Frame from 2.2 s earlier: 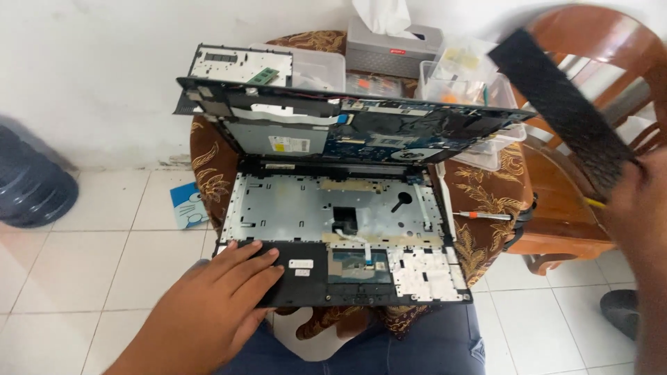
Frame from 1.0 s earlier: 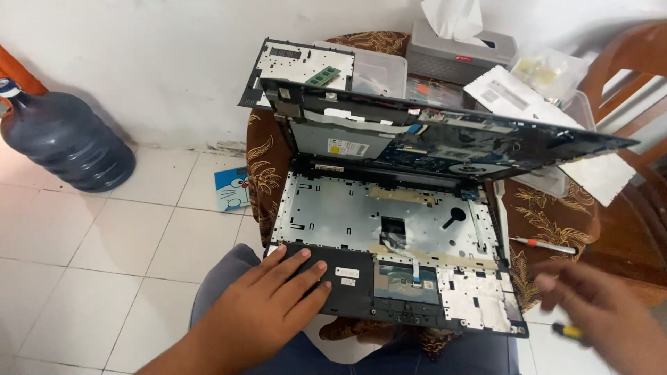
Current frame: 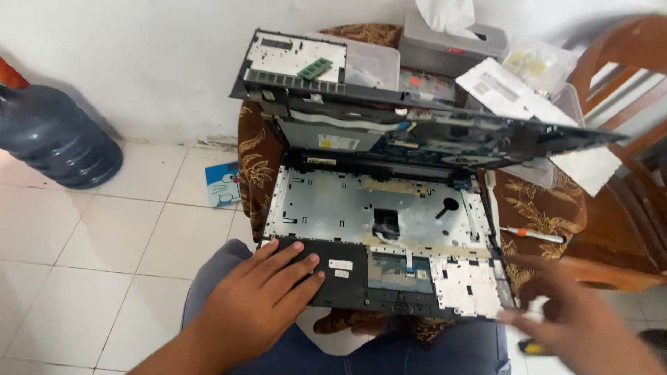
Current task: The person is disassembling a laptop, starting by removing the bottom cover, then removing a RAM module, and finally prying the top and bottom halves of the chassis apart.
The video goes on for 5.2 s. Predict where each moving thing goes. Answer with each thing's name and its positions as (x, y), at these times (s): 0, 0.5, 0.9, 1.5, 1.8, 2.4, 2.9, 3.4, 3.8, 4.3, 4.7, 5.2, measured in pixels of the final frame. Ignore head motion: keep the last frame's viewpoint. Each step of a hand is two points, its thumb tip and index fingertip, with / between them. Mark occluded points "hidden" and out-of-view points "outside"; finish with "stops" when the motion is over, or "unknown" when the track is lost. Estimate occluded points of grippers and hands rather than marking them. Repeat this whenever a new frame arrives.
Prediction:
black Lenovo laptop: (391, 149) (391, 149) (391, 149) (391, 149) (391, 149) (391, 149) (391, 149) (382, 174) (387, 200) (384, 220) stops
laptop palm rest panel with metal plate: (384, 235) (383, 233) (379, 232) (386, 217) (389, 201) (399, 169) (406, 146) (408, 131) (402, 214) hidden hidden hidden
yellow and black screwdriver: (535, 348) (502, 325) (502, 325) (526, 314) (533, 294) (541, 250) (543, 213) (548, 205) (543, 264) (509, 300) (497, 318) (506, 313)
left hand: (307, 297)/(321, 276) (304, 302)/(314, 274) (304, 301)/(309, 257) (223, 212)/(241, 149) (290, 197)/(264, 118) (288, 150)/(271, 91) (284, 132)/(273, 97) (285, 123)/(282, 99) (254, 175)/(267, 153) (241, 228)/(277, 201) (241, 230)/(282, 214) (256, 228)/(297, 209)
right hand: (502, 299)/(526, 248) (533, 322)/(503, 255) (529, 319)/(504, 255) (560, 302)/(526, 248) (556, 265)/(531, 226) (546, 193)/(538, 194) (545, 173)/(634, 120) (567, 156)/(589, 144) (557, 228)/(577, 200) (527, 288)/(505, 249) (506, 308)/(489, 266) (523, 299)/(498, 249)

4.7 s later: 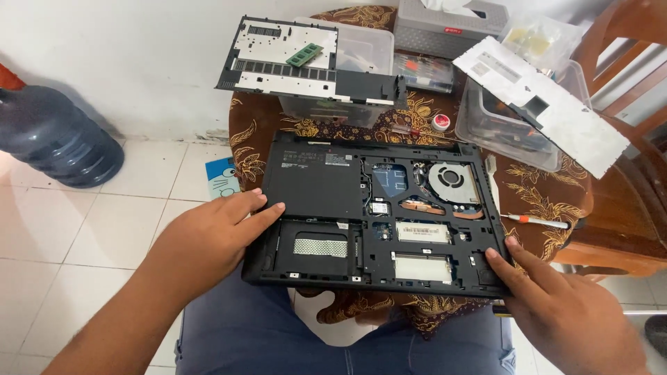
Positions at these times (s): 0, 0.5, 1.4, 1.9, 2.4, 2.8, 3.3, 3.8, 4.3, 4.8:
black Lenovo laptop: (380, 214) (382, 211) (382, 207) (375, 169) (378, 164) (374, 163) (371, 165) (374, 167) (380, 126) (382, 126)
laptop palm rest panel with metal plate: hidden hidden (395, 231) (403, 111) (403, 99) (406, 104) (404, 102) (399, 138) (387, 172) (381, 195)
yellow and black screwdriver: (501, 308) (511, 303) (504, 318) (504, 318) (536, 257) (524, 184) (527, 187) (525, 191) (557, 234) (539, 260)
left hand: (234, 226)/(276, 208) (249, 223)/(290, 202) (269, 210)/(282, 171) (267, 80)/(273, 82) (267, 50)/(260, 57) (270, 63)/(231, 63) (257, 105)/(230, 62) (270, 125)/(244, 125) (275, 185)/(259, 88) (250, 181)/(229, 69)
right hand: (511, 298)/(493, 255) (529, 288)/(502, 238) (494, 272)/(500, 264) (488, 270)/(491, 279) (517, 213)/(552, 183) (540, 134)/(593, 104) (542, 135)/(591, 99) (517, 153)/(525, 147) (520, 199)/(496, 176) (501, 217)/(494, 197)

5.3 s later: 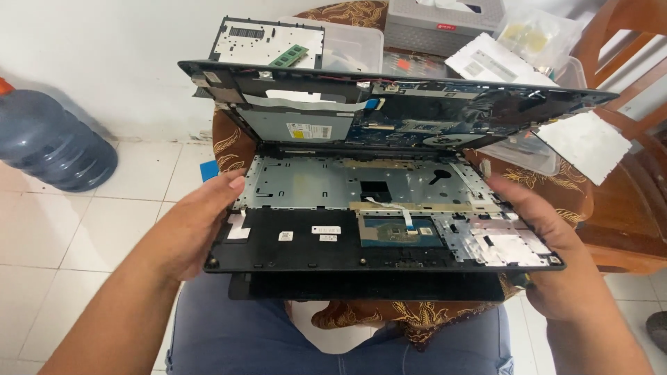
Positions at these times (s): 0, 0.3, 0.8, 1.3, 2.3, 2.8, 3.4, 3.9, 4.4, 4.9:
black Lenovo laptop: (365, 142) (365, 142) (365, 142) (363, 143) (353, 157) (359, 165) (356, 160) (357, 155) (362, 151) (362, 152)
laptop palm rest panel with metal plate: (370, 211) (370, 212) (366, 202) (361, 215) (275, 332) (132, 176) outside (255, 31) (273, 52) (296, 53)
yellow and black screwdriver: (519, 282) (522, 279) (558, 224) (556, 189) (554, 192) (552, 196) (540, 209) stops
left hand: (240, 177)/(251, 174) (250, 185)/(249, 170) (248, 183)/(252, 169) (247, 190)/(245, 173) (120, 295)/(139, 231) unknown
right hand: (488, 255)/(488, 185) (492, 255)/(500, 174) (538, 154)/(585, 127) (557, 107)/(546, 154) (567, 112)/(564, 161) (566, 116)/(566, 167) (556, 134)/(553, 179) (558, 133)/(538, 138) (558, 131)/(534, 135) (557, 130)/(534, 132)

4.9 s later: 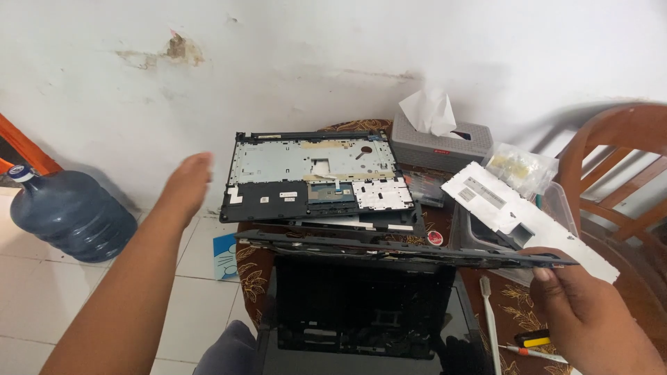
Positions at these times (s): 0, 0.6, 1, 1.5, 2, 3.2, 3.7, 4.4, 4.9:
black Lenovo laptop: (370, 274) (367, 277) (365, 284) (365, 307) (365, 350) (343, 353) (357, 356) outside outside
yellow and black screwdriver: (534, 339) (532, 342) (523, 334) outside outside outside hidden hidden outside
left hand: (209, 160)/(214, 159) outside (275, 374)/(283, 372) outside outside outside outside/(329, 351) outside/(555, 256) outside/(623, 292)
right hand: (541, 269)/(522, 263) (522, 275)/(517, 258) (521, 269)/(518, 287) (521, 306)/(509, 289) outside/(505, 344) outside outside outside outside

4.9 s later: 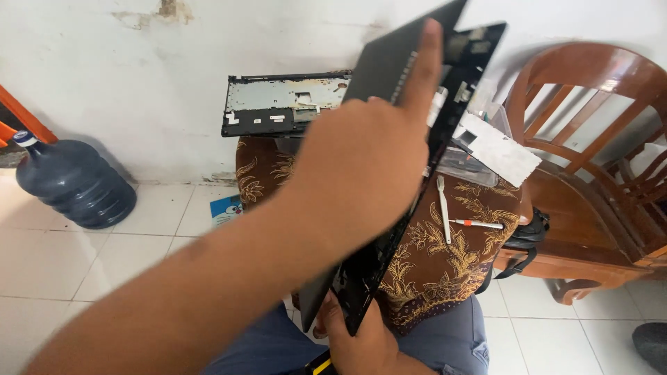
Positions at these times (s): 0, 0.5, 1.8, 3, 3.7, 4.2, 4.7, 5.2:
black Lenovo laptop: (391, 177) (380, 200) (370, 212) (361, 217) (345, 233) (347, 227) (353, 229) (346, 199)
yellow and black screwdriver: (320, 366) (314, 371) (508, 297) (459, 209) (472, 212) stops
left hand: (411, 142)/(437, 25) (411, 172)/(478, 96) (414, 258)/(490, 216) (417, 283)/(453, 263) (412, 282)/(421, 259) (416, 265)/(422, 244) (387, 184)/(417, 170) (398, 102)/(402, 110)
right hand: (312, 295)/(322, 283) (312, 308)/(321, 300) (513, 247)/(501, 246) (458, 185)/(470, 196) (460, 289)/(450, 285) (437, 290)/(450, 264) (439, 286)/(444, 256) (438, 288)/(444, 257)

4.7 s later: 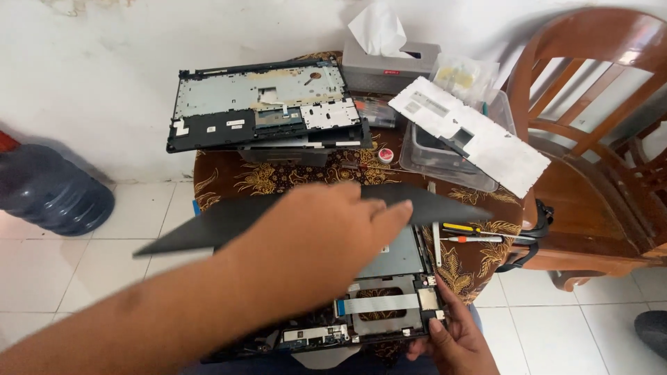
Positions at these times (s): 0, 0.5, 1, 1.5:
black Lenovo laptop: (328, 266) (318, 230) (320, 223) (323, 222)
left hand: (360, 231)/(399, 208) (370, 120)/(378, 126) (367, 85)/(379, 85) (365, 89)/(383, 77)

